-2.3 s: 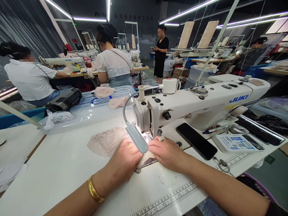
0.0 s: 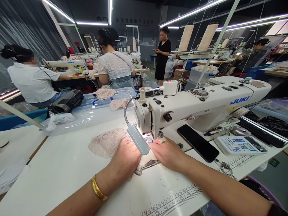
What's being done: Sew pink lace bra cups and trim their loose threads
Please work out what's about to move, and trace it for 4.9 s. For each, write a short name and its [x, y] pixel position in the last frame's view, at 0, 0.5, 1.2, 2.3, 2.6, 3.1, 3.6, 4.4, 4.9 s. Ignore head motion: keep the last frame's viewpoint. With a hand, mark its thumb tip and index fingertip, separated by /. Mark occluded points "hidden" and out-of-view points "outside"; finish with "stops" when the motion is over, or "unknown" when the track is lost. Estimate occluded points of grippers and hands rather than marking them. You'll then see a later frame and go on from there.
pink lace bra cup: [146, 158] [134, 162] [152, 156] [149, 157] [149, 157] [148, 158] [148, 158] [140, 147] [116, 145]
left hand: [140, 151]/[142, 157] [131, 144]/[133, 154] [142, 156]/[144, 162] [142, 156]/[142, 160] [141, 156]/[148, 157] [141, 155]/[147, 156] [142, 151]/[143, 155] [137, 139]/[138, 145] [133, 119]/[129, 122]
right hand: [159, 150]/[154, 154] [150, 158]/[147, 157] [161, 147]/[158, 151] [161, 151]/[156, 155] [160, 149]/[155, 153] [160, 153]/[154, 158] [161, 150]/[151, 152] unknown

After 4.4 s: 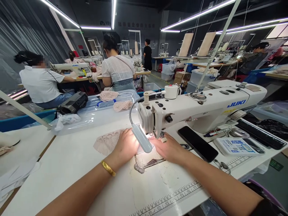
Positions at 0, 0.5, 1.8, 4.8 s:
pink lace bra cup: [143, 146] [121, 144] [118, 151] [107, 90]
pink lace bra cup: [109, 143] [109, 143] [115, 153] [108, 97]
left hand: [140, 139]/[140, 144] [136, 120]/[132, 123] [127, 138]/[126, 137] [103, 86]/[102, 86]

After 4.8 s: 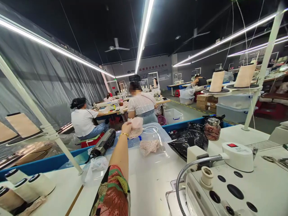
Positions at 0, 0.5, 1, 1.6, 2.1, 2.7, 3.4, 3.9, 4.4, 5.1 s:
pink lace bra cup: [150, 146] [150, 146] [153, 147] outside outside hidden outside outside outside outside
left hand: [133, 122]/[132, 123] [133, 129]/[132, 128] [153, 142]/[152, 141] outside outside outside outside outside [156, 215]/[153, 199] outside

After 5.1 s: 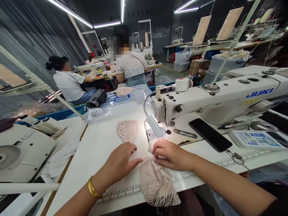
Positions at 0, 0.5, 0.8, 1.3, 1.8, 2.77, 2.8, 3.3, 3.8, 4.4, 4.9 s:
pink lace bra cup: [157, 183] [163, 160] [161, 153] [164, 150] [165, 150] [165, 151] [165, 151] [165, 151] [165, 151] [165, 151] [162, 153]
left hand: [142, 160]/[139, 157] [156, 146]/[152, 146] [153, 142]/[150, 141] [154, 137]/[150, 140] [157, 138]/[153, 139] [157, 139]/[155, 138] [157, 139]/[155, 138] [156, 139]/[154, 139] [156, 139]/[154, 137] [150, 137]/[149, 136] [153, 137]/[150, 137]
right hand: [156, 161]/[157, 161] [160, 143]/[160, 143] [160, 138]/[161, 140] [158, 139]/[161, 141] [158, 138]/[162, 140] [158, 137]/[162, 140] [159, 137]/[162, 140] [159, 136]/[162, 140] [159, 135]/[160, 139] [160, 134]/[163, 139] [159, 155]/[154, 157]

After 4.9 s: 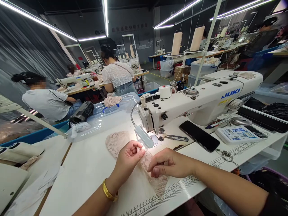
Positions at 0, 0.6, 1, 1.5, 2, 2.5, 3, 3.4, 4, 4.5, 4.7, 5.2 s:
pink lace bra cup: [152, 172] [154, 171] [155, 172] [156, 173] [156, 173] [151, 178] [142, 188] [147, 182] [147, 176] stops
left hand: [145, 149]/[142, 149] [149, 152]/[149, 153] [151, 153]/[150, 157] [153, 154]/[151, 158] [153, 154]/[150, 159] [157, 163]/[151, 168] [155, 175]/[149, 177] [152, 175]/[151, 167] [146, 152]/[142, 162] [148, 153]/[145, 162] stops
right hand: [153, 170]/[149, 173] [151, 153]/[154, 153] [151, 153]/[154, 153] [154, 155]/[158, 154] [153, 153]/[156, 154] [160, 157]/[161, 161] [177, 146]/[176, 148] [152, 164]/[157, 164] [154, 149]/[158, 152] [152, 149]/[158, 151] [152, 152]/[157, 154] [154, 151]/[157, 154]

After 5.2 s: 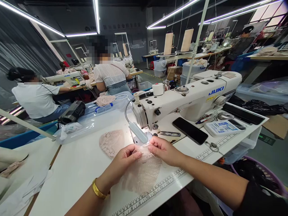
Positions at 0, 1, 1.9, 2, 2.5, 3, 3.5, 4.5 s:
pink lace bra cup: [142, 170] [142, 172] [142, 173] [142, 173] [142, 174] [141, 175] [139, 176] [143, 172]
left hand: [143, 151]/[141, 157] [145, 151]/[145, 155] [146, 151]/[145, 153] [146, 152]/[145, 154] [149, 155]/[148, 159] [148, 159]/[143, 165] [148, 161]/[141, 166] [142, 152]/[140, 158]
right hand: [148, 147]/[152, 150] [150, 149]/[150, 150] [150, 150]/[149, 151] [151, 149]/[149, 150] [149, 152]/[148, 155] [151, 160]/[150, 163] [157, 150]/[155, 154] [146, 151]/[147, 149]

